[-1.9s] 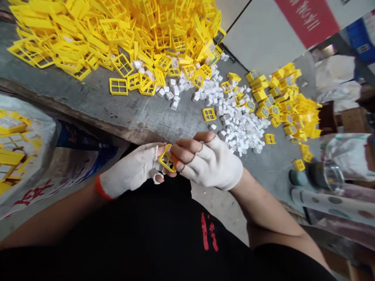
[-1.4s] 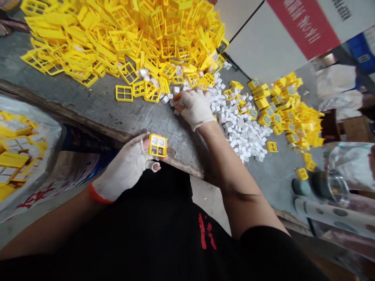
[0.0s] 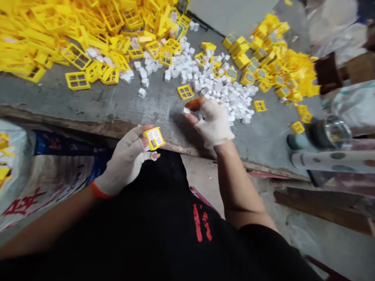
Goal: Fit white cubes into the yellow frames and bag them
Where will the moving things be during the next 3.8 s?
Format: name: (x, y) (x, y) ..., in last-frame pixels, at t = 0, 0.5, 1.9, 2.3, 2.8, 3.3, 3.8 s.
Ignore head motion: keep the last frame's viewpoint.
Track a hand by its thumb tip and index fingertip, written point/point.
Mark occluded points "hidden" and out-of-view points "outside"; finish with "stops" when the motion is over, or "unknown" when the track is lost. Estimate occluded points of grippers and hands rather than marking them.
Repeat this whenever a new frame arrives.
yellow four-pane frame: (154, 139) (139, 142) (106, 103) (106, 101) (108, 107) (149, 143) (153, 153)
yellow plastic housing: hidden hidden hidden hidden (168, 94) (179, 123) (167, 151)
small white cube: (187, 111) (142, 146) hidden hidden hidden hidden hidden
left hand: (155, 137)/(151, 130) (143, 151)/(138, 132) (96, 96)/(108, 99) (92, 95)/(109, 97) (98, 102)/(110, 99) (146, 139)/(148, 133) (158, 150)/(163, 141)
right hand: (182, 115)/(181, 112) (145, 149)/(146, 148) (165, 51)/(167, 53) (124, 61)/(122, 53) (166, 102)/(169, 85) (179, 131)/(173, 113) (162, 169)/(157, 138)

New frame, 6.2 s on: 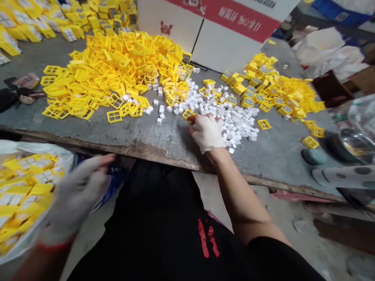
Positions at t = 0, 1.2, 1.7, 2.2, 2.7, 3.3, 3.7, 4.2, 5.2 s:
yellow four-pane frame: (189, 116) (142, 145) (150, 152) (135, 148) (144, 158) (131, 162) (137, 166) (132, 162) (208, 174)
right hand: (192, 125)/(189, 121) (180, 113)/(175, 114) (163, 155)/(163, 153) (163, 121)/(164, 116) (155, 150)/(150, 151) (150, 160)/(147, 162) (152, 169)/(146, 170) (159, 124)/(155, 122) (201, 180)/(196, 177)

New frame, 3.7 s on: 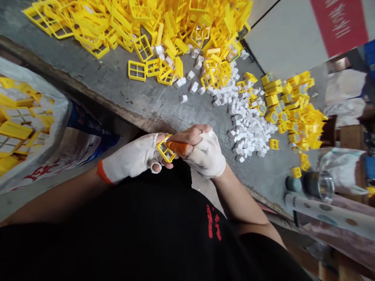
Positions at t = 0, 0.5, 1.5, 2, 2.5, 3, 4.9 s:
yellow four-pane frame: (167, 148) (160, 138) (218, 170) (216, 163) (210, 164) (206, 160) (202, 129)
left hand: (168, 136)/(174, 143) (160, 127)/(159, 131) (227, 173)/(216, 159) (222, 163)/(215, 156) (214, 164)/(211, 153) (211, 158)/(205, 149) (206, 125)/(198, 122)
right hand: (174, 154)/(162, 151) (183, 101)/(178, 96) (221, 181)/(213, 175) (219, 175)/(208, 167) (214, 173)/(206, 167) (239, 150)/(240, 148) (264, 80)/(266, 77)

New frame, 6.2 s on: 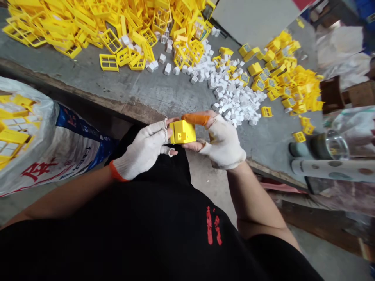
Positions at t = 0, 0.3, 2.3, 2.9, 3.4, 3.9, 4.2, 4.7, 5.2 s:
yellow four-pane frame: (109, 62) (109, 62) (92, 63) (135, 102) (143, 108) (170, 117) (170, 116) (162, 120) (148, 112)
yellow plastic housing: (185, 132) (175, 131) hidden hidden hidden hidden hidden hidden hidden
small white cube: hidden hidden hidden hidden hidden (188, 112) (187, 113) (161, 125) (145, 118)
small white cube: hidden hidden hidden hidden hidden hidden hidden (205, 100) (173, 82)
left hand: (177, 130)/(179, 123) (180, 140)/(178, 122) unknown
right hand: (178, 146)/(179, 120) (175, 141)/(172, 127) (103, 80)/(107, 84) (157, 87)/(157, 81) (161, 87)/(159, 85) (202, 115)/(201, 112) (185, 114)/(188, 112) (171, 123)/(166, 120) (171, 88)/(167, 83)

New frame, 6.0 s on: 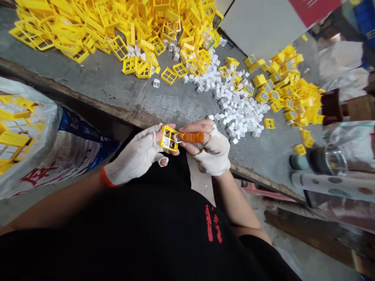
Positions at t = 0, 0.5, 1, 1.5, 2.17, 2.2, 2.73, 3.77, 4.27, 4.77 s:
yellow four-pane frame: (169, 139) (147, 141) (146, 132) (144, 123) (183, 142) (182, 141) (176, 136) hidden hidden (184, 119)
small white cube: (166, 142) (142, 141) (141, 133) (140, 125) (179, 143) (179, 143) (173, 139) hidden hidden hidden
small white cube: (176, 138) (149, 138) hidden hidden hidden hidden hidden hidden hidden hidden
small white cube: (156, 83) (156, 83) (156, 83) (156, 98) hidden hidden hidden hidden hidden hidden
small white cube: hidden hidden hidden hidden (208, 114) (207, 115) (194, 122) hidden hidden hidden
left hand: (169, 132)/(174, 128) (144, 132)/(153, 134) unknown
right hand: (179, 143)/(175, 138) (164, 138)/(155, 140) (155, 123)/(149, 126) (152, 100)/(149, 97) (211, 116)/(207, 109) (209, 116)/(205, 110) (215, 126)/(210, 114) (283, 104)/(271, 105) (284, 87)/(289, 93) (203, 129)/(202, 113)

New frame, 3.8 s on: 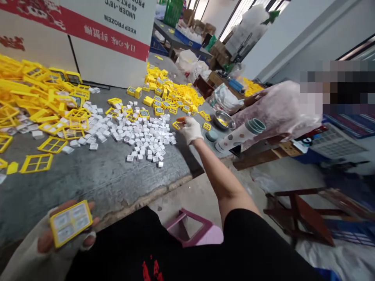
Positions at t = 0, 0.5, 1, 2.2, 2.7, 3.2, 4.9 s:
yellow four-pane frame: hidden hidden (81, 223) (72, 258) (72, 272) outside hidden
yellow four-pane frame: (36, 163) (36, 163) (36, 163) (36, 163) (36, 163) (36, 163) outside
yellow plastic housing: hidden hidden (118, 188) (106, 215) (90, 256) outside hidden
right hand: (173, 121)/(170, 122) (169, 105)/(176, 105) (124, 196)/(115, 178) (104, 237)/(94, 204) outside/(81, 240) outside/(74, 253) outside/(25, 264)

